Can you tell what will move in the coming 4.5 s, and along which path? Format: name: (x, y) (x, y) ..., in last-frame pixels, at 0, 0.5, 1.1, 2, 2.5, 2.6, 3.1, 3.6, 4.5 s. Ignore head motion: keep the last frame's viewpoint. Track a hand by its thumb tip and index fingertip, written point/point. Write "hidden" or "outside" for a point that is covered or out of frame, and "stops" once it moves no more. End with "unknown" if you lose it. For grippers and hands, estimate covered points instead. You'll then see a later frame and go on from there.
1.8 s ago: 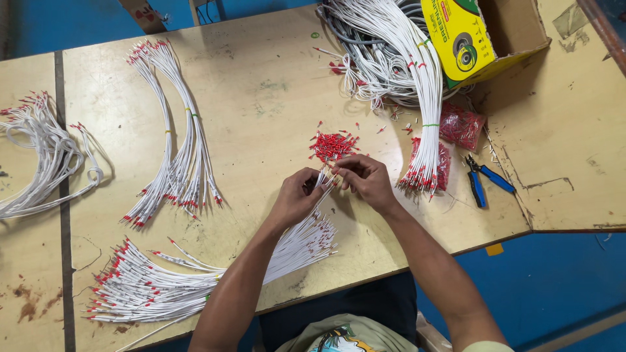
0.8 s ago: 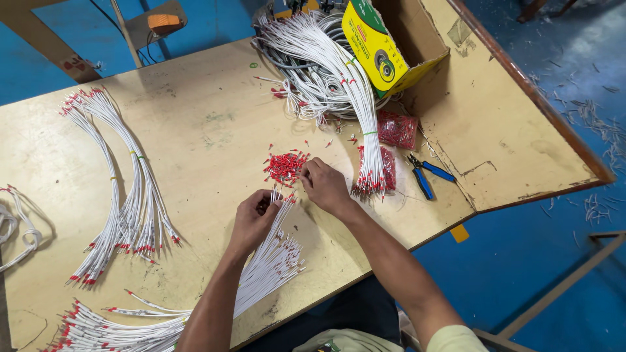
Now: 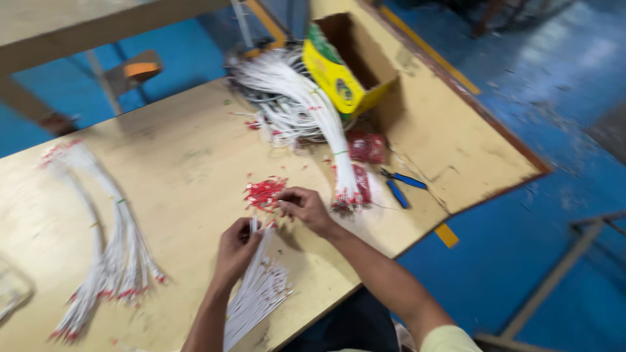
bundle of white wires with red tips: (238, 298) (237, 297) (238, 299) outside outside stops
left hand: (263, 228)/(261, 225) (261, 234)/(260, 229) (263, 238)/(262, 233) (271, 236)/(268, 230) (275, 233)/(272, 229) (276, 233)/(272, 228) (274, 233)/(271, 228) (273, 234)/(270, 231) (269, 231)/(269, 230)
right hand: (278, 203)/(274, 197) (279, 209)/(272, 207) (272, 216)/(267, 214) (278, 215)/(274, 211) (285, 211)/(282, 207) (286, 211)/(283, 207) (283, 211)/(279, 207) (278, 217)/(274, 212) (282, 208)/(284, 201)

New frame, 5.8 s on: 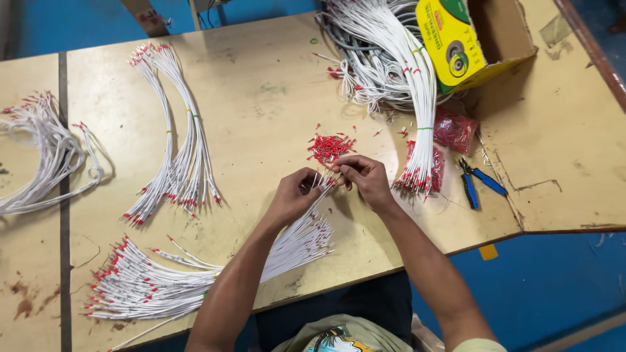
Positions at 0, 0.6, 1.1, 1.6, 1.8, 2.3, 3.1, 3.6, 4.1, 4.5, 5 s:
bundle of white wires with red tips: (222, 271) (270, 247) (224, 273) (223, 273) (223, 273) (223, 271) (224, 271) (223, 272) (224, 271) (222, 275) (222, 277)
right hand: (341, 167)/(336, 160) (335, 169)/(332, 166) (342, 169)/(341, 164) (345, 172)/(343, 166) (342, 175)/(340, 169) (331, 175)/(333, 171) (342, 164)/(348, 160) (350, 157)/(356, 156) (353, 165)/(359, 163) (348, 168)/(350, 165) (346, 173)/(343, 170)

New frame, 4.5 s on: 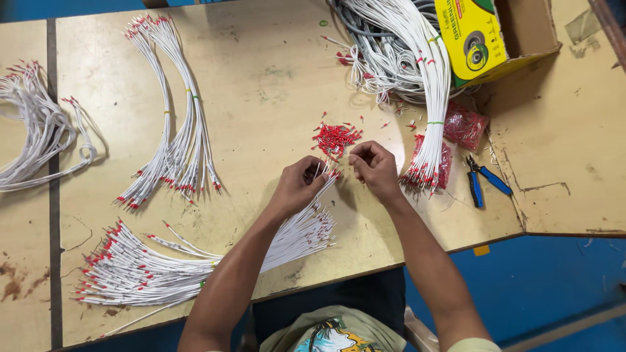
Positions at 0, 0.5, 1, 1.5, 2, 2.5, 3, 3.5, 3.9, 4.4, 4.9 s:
right hand: (351, 156)/(353, 154) (349, 162)/(346, 158) (342, 169)/(341, 163) (365, 165)/(369, 160) (362, 156)/(370, 156) (357, 156)/(359, 153) (351, 160)/(350, 156) (343, 166)/(345, 161) (377, 151)/(381, 149) (371, 157)/(378, 157) (365, 154)/(372, 154)

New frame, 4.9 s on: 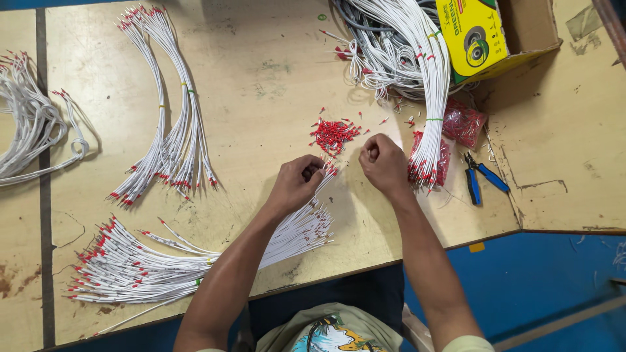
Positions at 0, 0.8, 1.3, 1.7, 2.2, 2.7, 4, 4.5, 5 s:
bundle of white wires with red tips: (215, 256) (216, 258) (216, 258) (217, 257) (215, 250) (220, 247) (154, 181) (151, 138) (150, 112)
left hand: (322, 172)/(321, 168) (331, 177)/(331, 172) (330, 176)/(331, 171) (329, 176)/(327, 173) (315, 180)/(295, 175) (307, 187)/(298, 182) (142, 171)/(156, 178) unknown
right hand: (362, 151)/(369, 151) (345, 160)/(340, 155) (344, 162)/(340, 157) (341, 164)/(339, 161) (351, 147)/(349, 142) (343, 151)/(341, 146) (338, 159)/(336, 154) (341, 161)/(338, 157) (343, 169)/(341, 165)

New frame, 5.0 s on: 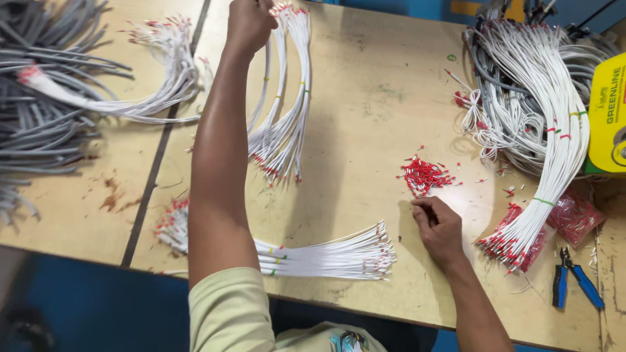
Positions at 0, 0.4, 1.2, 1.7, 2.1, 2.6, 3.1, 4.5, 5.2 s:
bundle of white wires with red tips: (278, 250) (278, 250) (278, 250) (273, 253) (282, 259) (294, 258) (280, 255) (284, 253) (288, 254)
left hand: outside/(278, 1) (275, 15)/(264, 20) (275, 168)/(276, 159) (266, 241)/(271, 233) (259, 267)/(264, 259) (349, 253)/(353, 242) (389, 222)/(388, 228) (388, 230)/(385, 232) (385, 224)/(375, 228)
right hand: (415, 209)/(414, 204) (412, 216)/(413, 212) (415, 206)/(415, 201) (361, 245)/(360, 227) (371, 247)/(371, 246) (381, 258)/(389, 248) (429, 201)/(412, 197) (398, 224)/(396, 225) (392, 214)/(393, 217)

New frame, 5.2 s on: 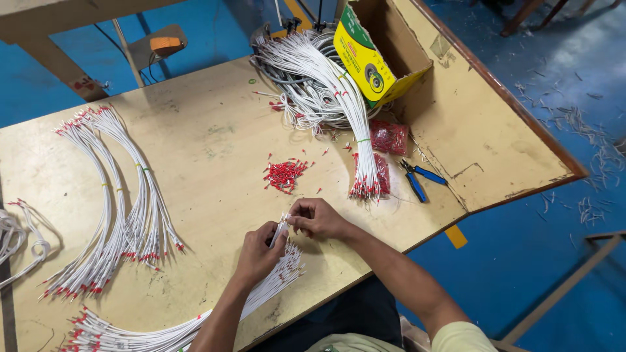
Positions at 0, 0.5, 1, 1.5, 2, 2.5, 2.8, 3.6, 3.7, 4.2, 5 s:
left hand: (286, 231)/(283, 240) (285, 232)/(284, 242) (287, 236)/(285, 246) (286, 234)/(288, 246) (288, 238)/(287, 246) (291, 236)/(291, 243) (288, 235)/(287, 246) (296, 240)/(300, 246) (297, 241)/(301, 246) (298, 241)/(294, 250) (293, 231)/(294, 244)
right hand: (288, 220)/(291, 222) (286, 220)/(289, 224) (287, 229)/(292, 237) (290, 228)/(298, 237) (292, 228)/(300, 237) (296, 224)/(306, 234) (318, 185)/(321, 199) (300, 232)/(309, 240) (302, 234)/(312, 240) (311, 219)/(317, 229) (326, 190)/(322, 198)

